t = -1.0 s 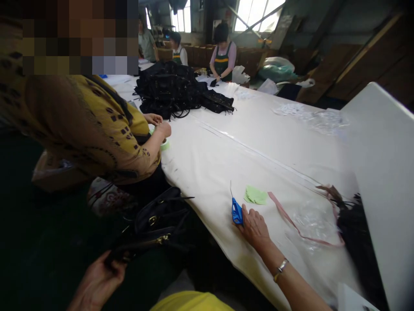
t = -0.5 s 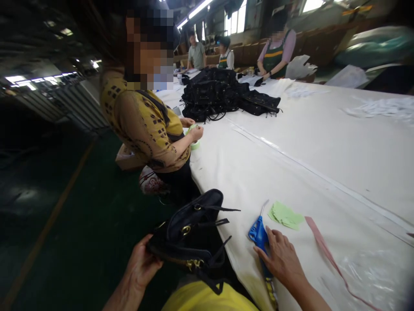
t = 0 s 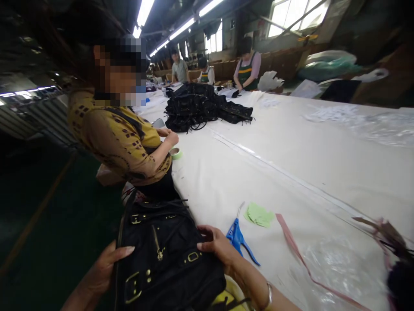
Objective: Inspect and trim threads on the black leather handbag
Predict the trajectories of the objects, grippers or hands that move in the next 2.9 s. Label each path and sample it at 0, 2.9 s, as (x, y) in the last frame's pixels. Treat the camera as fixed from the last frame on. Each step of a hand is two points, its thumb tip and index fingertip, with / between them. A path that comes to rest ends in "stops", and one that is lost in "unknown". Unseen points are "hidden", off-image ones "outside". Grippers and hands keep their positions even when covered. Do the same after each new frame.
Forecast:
black leather handbag: (167, 257) (146, 256)
right hand: (199, 245)/(198, 226) (165, 218)/(168, 221)

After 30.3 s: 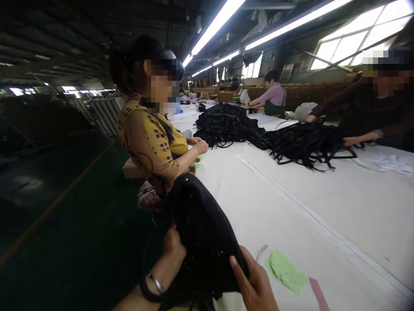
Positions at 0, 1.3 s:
black leather handbag: (204, 235) (213, 247)
right hand: (231, 259)/(225, 243) (243, 243)/(239, 237)

